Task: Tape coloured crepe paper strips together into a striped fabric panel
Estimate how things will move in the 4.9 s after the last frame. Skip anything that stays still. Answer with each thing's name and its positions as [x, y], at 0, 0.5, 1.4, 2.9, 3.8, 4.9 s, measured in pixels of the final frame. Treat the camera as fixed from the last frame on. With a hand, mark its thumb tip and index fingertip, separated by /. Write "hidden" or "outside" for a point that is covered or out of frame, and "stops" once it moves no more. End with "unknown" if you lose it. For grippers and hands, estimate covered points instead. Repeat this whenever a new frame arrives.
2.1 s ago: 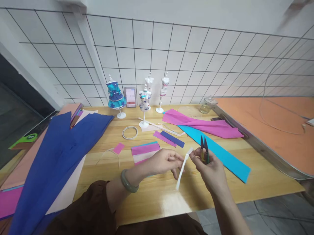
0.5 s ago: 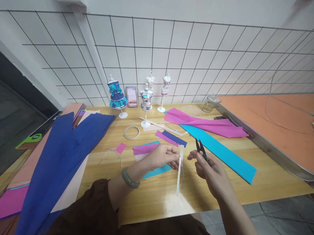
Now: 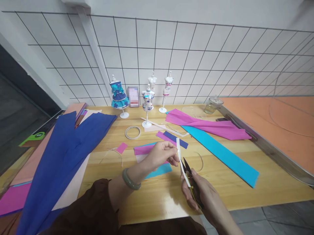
black and yellow thread snips: [191, 180] [189, 177] [188, 171] [187, 170] [185, 170] [185, 173]
white double-sided tape strip: [182, 164] [186, 168] [187, 169] [187, 170] [185, 170] [182, 169]
left hand: [179, 151]/[177, 153] [184, 155]/[180, 156] [185, 157]/[182, 158] [182, 158]/[182, 159] [177, 152]/[177, 153] [177, 151]/[175, 152]
right hand: [191, 168]/[185, 188] [189, 164]/[180, 187] [189, 161]/[184, 181] [188, 160]/[187, 181] [186, 162]/[186, 177] [185, 162]/[183, 186]

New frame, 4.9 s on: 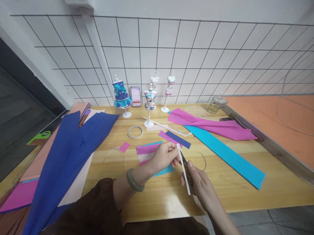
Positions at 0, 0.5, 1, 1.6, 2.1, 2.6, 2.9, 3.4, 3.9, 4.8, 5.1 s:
black and yellow thread snips: [188, 173] [198, 181] [199, 168] [207, 160] [191, 173] [190, 170] stops
white double-sided tape strip: [184, 169] [177, 157] [182, 166] [183, 168] [185, 167] [189, 172] [188, 171] [188, 169] [188, 170] stops
left hand: [179, 151]/[177, 151] [169, 144]/[170, 145] [176, 148]/[176, 150] [182, 147]/[179, 151] [183, 146]/[178, 148] [185, 152]/[182, 154] [183, 153]/[182, 155] [182, 154]/[182, 155] [182, 154]/[182, 155] [185, 153]/[183, 155] [184, 149]/[183, 155]
right hand: [188, 161]/[185, 186] [198, 172]/[193, 187] [187, 170]/[191, 171] [202, 163]/[197, 164] [192, 164]/[189, 180] [192, 160]/[182, 172] [191, 159]/[182, 173] [190, 158]/[184, 174] [190, 159]/[182, 172] [189, 160]/[187, 179] [190, 160]/[187, 179]

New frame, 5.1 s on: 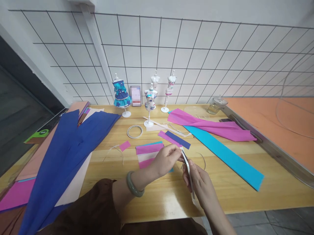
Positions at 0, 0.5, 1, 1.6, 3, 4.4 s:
black and yellow thread snips: [188, 170] [188, 172] [189, 172] [189, 170] [196, 170] [210, 172]
white double-sided tape strip: [189, 172] [189, 174] [186, 171] [187, 171] [190, 172] [177, 163]
left hand: [184, 150]/[183, 156] [183, 153]/[181, 157] [180, 152]/[178, 156] [183, 156]/[182, 161] [180, 150]/[177, 153] [175, 145]/[173, 147]
right hand: [190, 160]/[187, 180] [188, 161]/[184, 178] [190, 161]/[181, 173] [189, 159]/[182, 171] [196, 156]/[185, 168] [193, 167]/[192, 166]

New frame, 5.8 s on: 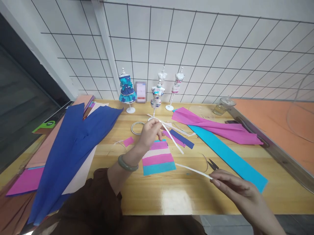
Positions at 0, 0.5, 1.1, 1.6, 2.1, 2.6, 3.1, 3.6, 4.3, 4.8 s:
white double-sided tape strip: [171, 136] [159, 120] [165, 126] [166, 127] [165, 128] [154, 119] [152, 119] [157, 122] [187, 157] [180, 193]
narrow white double-sided tape strip: [194, 170] [188, 153] [187, 152] [187, 152] [186, 151] [193, 151] stops
left hand: [163, 124]/[162, 127] [148, 113]/[148, 116] [151, 113]/[152, 117] [153, 114]/[153, 118] [152, 114]/[152, 119] [145, 109]/[146, 114] [138, 106]/[140, 111] [144, 110]/[146, 115] [173, 146]/[172, 148] [149, 179]/[155, 193]
right hand: [213, 182]/[210, 180] [199, 155]/[200, 158] [194, 151]/[197, 152] [193, 150]/[198, 151] [193, 149]/[200, 144] [157, 152]/[156, 152] [158, 138]/[154, 138] unknown

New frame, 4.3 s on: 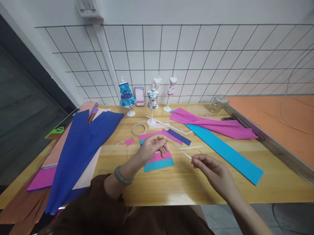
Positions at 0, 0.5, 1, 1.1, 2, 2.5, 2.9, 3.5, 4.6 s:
white double-sided tape strip: [180, 149] [175, 182] [172, 179] [172, 179] [141, 182] [142, 185] [139, 184] [144, 179] [160, 170]
left hand: [166, 140]/[166, 143] [147, 172]/[153, 184] [155, 189]/[158, 201] [157, 191]/[158, 199] [133, 180]/[129, 186] [127, 183]/[124, 192] [124, 182]/[122, 190] [125, 180]/[121, 189] [144, 173]/[141, 180]
right hand: [194, 161]/[192, 162] [196, 182]/[190, 178] [196, 182]/[187, 174] [197, 182]/[188, 174] [186, 187]/[181, 181] [163, 178]/[154, 180] [156, 181]/[151, 181] [163, 179]/[164, 184] [176, 167]/[178, 172]

